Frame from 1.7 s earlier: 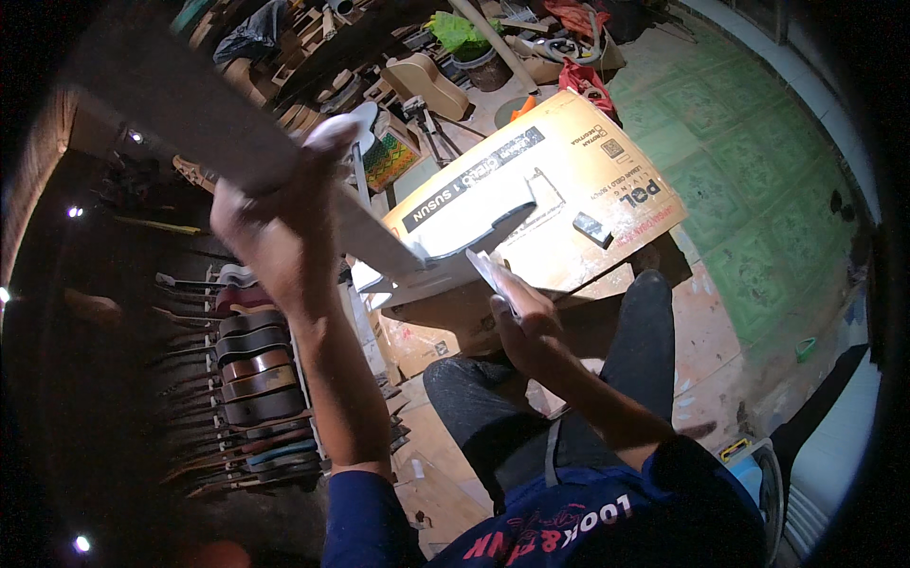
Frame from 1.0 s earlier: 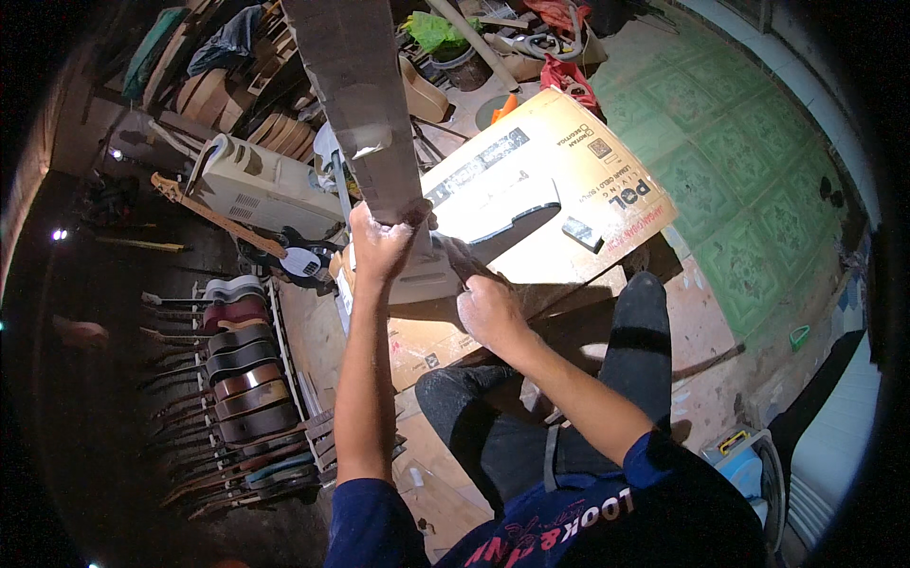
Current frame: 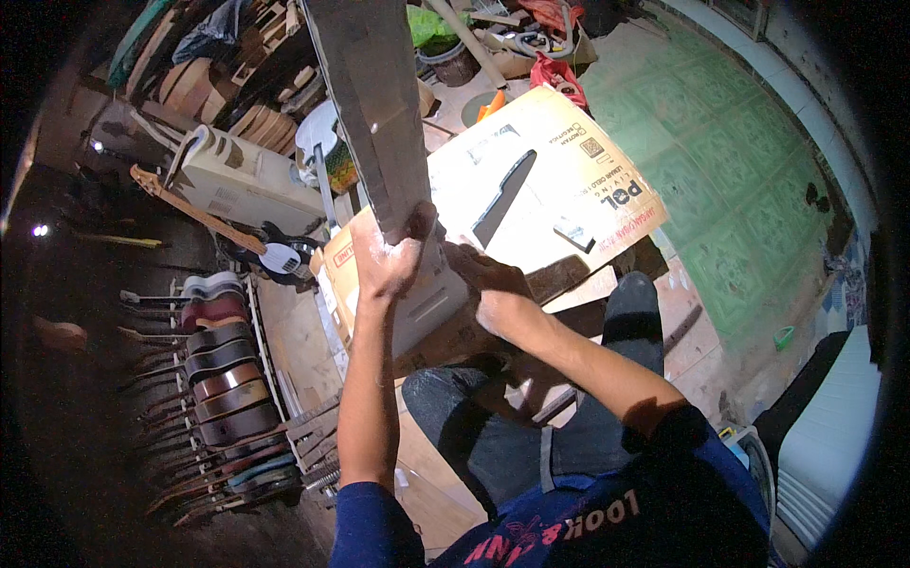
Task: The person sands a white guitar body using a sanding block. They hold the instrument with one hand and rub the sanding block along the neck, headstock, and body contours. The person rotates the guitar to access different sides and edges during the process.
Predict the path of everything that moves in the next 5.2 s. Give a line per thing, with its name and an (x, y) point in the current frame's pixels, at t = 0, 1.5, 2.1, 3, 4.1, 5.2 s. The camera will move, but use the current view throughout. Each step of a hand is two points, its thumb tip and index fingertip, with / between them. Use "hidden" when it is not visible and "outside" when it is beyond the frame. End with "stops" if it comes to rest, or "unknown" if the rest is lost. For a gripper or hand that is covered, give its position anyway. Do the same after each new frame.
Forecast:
folded sandpaper sanding block: (458, 258) (471, 254) (463, 269) (475, 244) (481, 213) (498, 203)
left hand: (423, 213)/(420, 210) (425, 242)/(423, 217) (408, 240)/(402, 214) (415, 243)/(411, 217) (427, 239)/(419, 207) (434, 231)/(427, 204)
right hand: (472, 266)/(457, 238) (493, 254)/(485, 247) (451, 296)/(451, 300) (486, 257)/(488, 255) (502, 222)/(487, 210) (519, 213)/(507, 199)

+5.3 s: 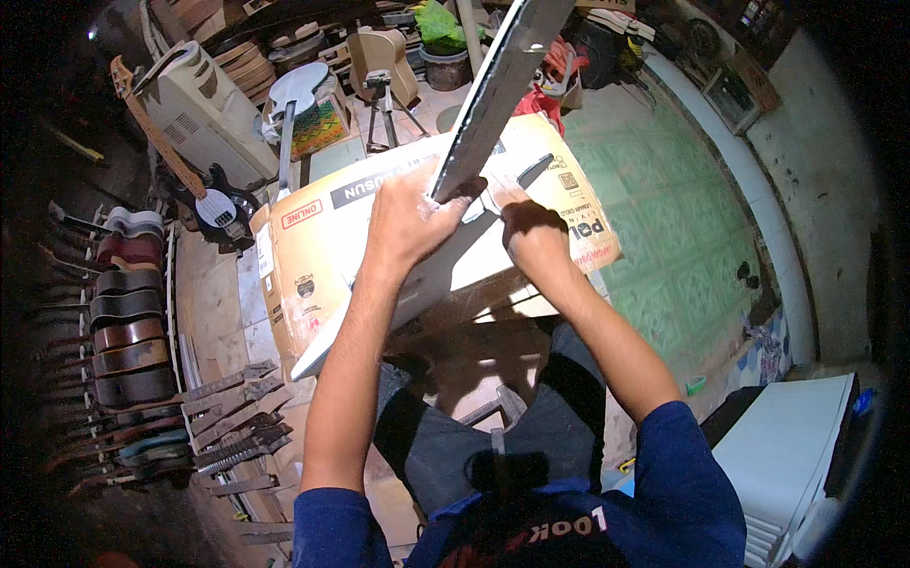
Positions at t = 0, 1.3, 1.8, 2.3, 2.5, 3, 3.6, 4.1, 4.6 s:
white guitar: (455, 239) (444, 237) (436, 243) (449, 252) (456, 249) (462, 247) (458, 250) (455, 246) (447, 246)
folded sandpaper sanding block: (493, 196) (492, 196) (482, 213) (474, 232) (492, 219) (499, 209) (477, 226) (478, 227) (464, 224)
right hand: (510, 219)/(499, 200) (518, 211)/(498, 193) (508, 243)/(500, 230) (488, 250)/(473, 227) (501, 234)/(486, 214) (500, 229)/(484, 208) (483, 240)/(462, 218) (491, 241)/(470, 224) (486, 251)/(474, 237)

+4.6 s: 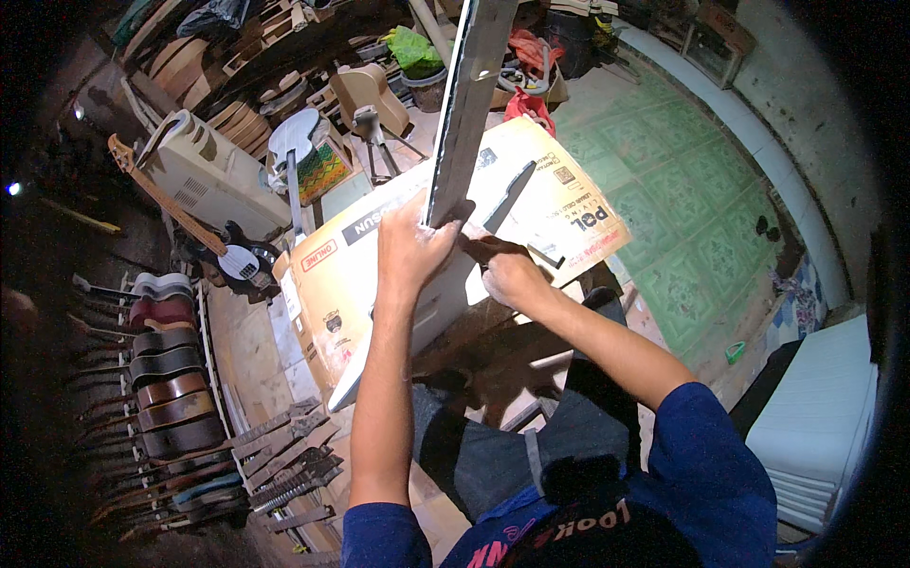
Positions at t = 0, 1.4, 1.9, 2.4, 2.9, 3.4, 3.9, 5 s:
folded sandpaper sanding block: (475, 237) (494, 215) (486, 217) (485, 225) (480, 265) (487, 198) (488, 210) (488, 172)
left hand: (452, 224)/(444, 195) (450, 223)/(447, 200) (445, 225)/(440, 199) (448, 224)/(441, 198) (465, 215)/(453, 186) (442, 206)/(425, 185) (450, 209)/(436, 185) (442, 201)/(423, 187)
right hand: (500, 259)/(487, 247) (501, 223)/(483, 212) (495, 233)/(485, 225) (497, 229)/(481, 219) (476, 265)/(471, 270) (495, 232)/(493, 223) (499, 232)/(490, 224) (505, 198)/(496, 206)

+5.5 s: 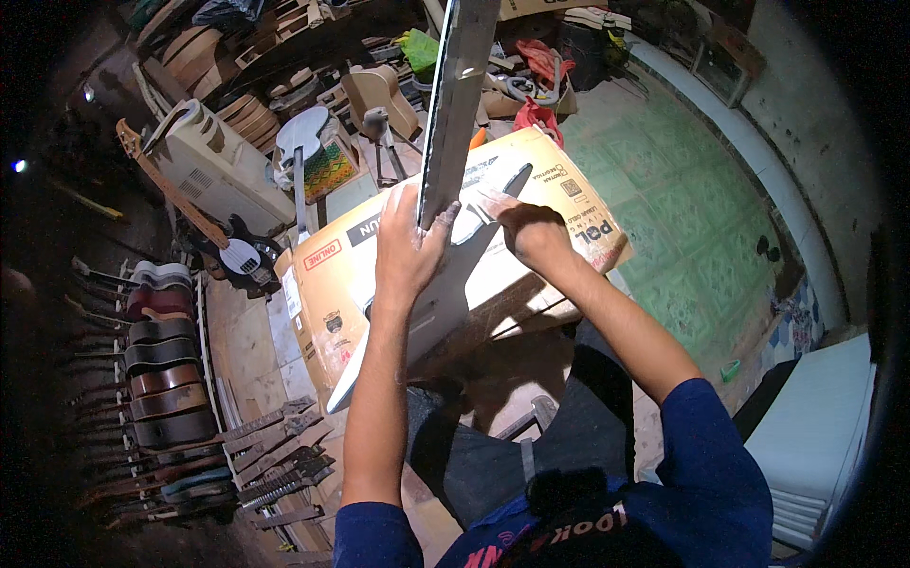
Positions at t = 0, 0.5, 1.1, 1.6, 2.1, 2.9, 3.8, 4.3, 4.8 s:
white guitar: (452, 256) (462, 261) (463, 264) (457, 270) (417, 284) (414, 278) (410, 286) (450, 282) (447, 306)
folded sandpaper sanding block: (491, 204) (489, 206) (483, 234) (476, 280) (598, 170) hidden (545, 284) (575, 206) (561, 224)
left hand: (450, 207)/(431, 193) (458, 212)/(441, 193) (458, 213)/(442, 193) (452, 219)/(439, 198) (401, 241)/(383, 218) (388, 278)/(360, 272) (406, 280)/(350, 264) (445, 273)/(422, 257) (513, 334)/(479, 316)
right hand: (513, 228)/(499, 221) (509, 222)/(494, 207) (498, 249)/(482, 231) (466, 267)/(461, 275) (610, 186)/(605, 189) (464, 318)/(451, 272) (554, 286)/(539, 274) (565, 232)/(571, 202) (560, 238)/(566, 234)

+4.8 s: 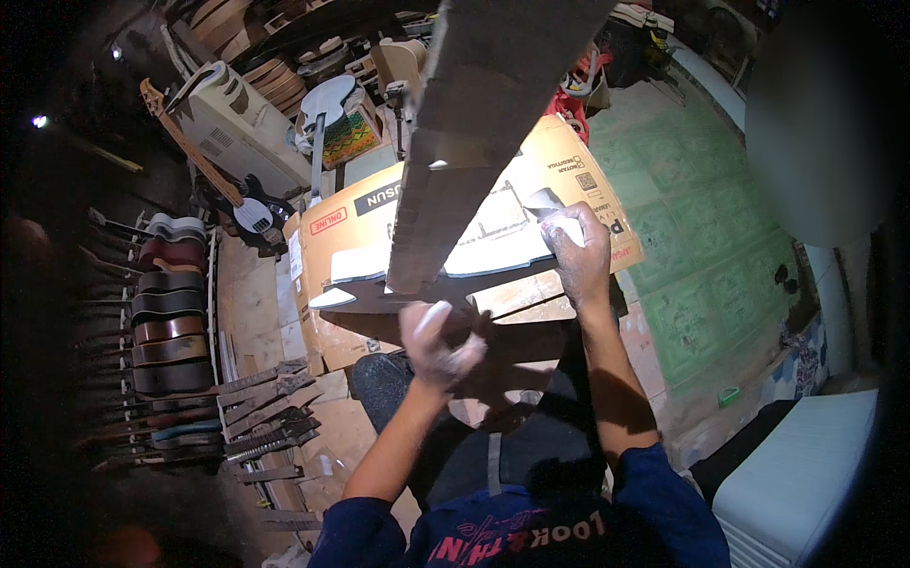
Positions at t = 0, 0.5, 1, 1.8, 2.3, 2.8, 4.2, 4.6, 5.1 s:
white guitar: (419, 284) (425, 283) (424, 281) (427, 285) (429, 277) (439, 275) (508, 242) stops
folded sandpaper sanding block: (549, 212) (556, 206) (559, 205) (557, 211) (560, 205) (576, 220) (595, 255) (576, 268) (562, 252)
left hand: (481, 320)/(442, 297) (563, 332)/(527, 253) (486, 308)/(456, 275) (566, 308)/(523, 242) (557, 321)/(526, 243) (429, 274)/(372, 234) (487, 241)/(461, 214) (494, 242)/(470, 211) (498, 244)/(472, 217)
right hand: (546, 226)/(553, 223) (557, 221)/(560, 218) (558, 219)/(559, 219) (558, 226)/(558, 227) (563, 222)/(564, 224) (571, 225)/(567, 223) (586, 262)/(590, 262) (577, 261)/(576, 261) (563, 255)/(572, 254)

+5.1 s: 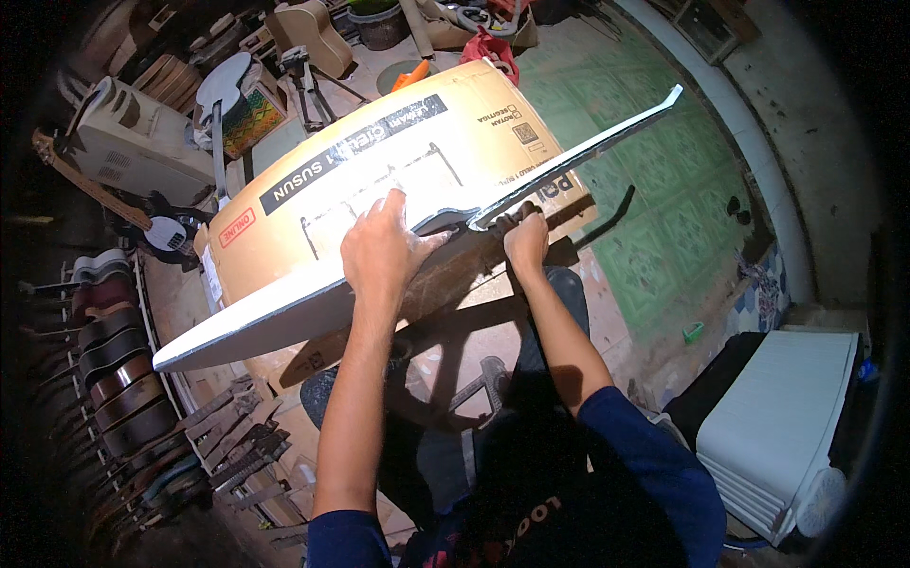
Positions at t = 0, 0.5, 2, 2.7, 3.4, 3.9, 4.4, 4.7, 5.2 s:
white guitar: (448, 231) (454, 226) (464, 225) (458, 225) (462, 223) (462, 236) stops
folded sandpaper sanding block: (509, 222) (510, 221) (529, 221) (529, 221) (535, 221) (522, 230) stops
left hand: (437, 237)/(400, 210) (439, 233)/(402, 206) (437, 234)/(399, 200) (437, 236)/(401, 202) (439, 230)/(401, 199) (442, 247)/(408, 217) (439, 255)/(408, 231) stops

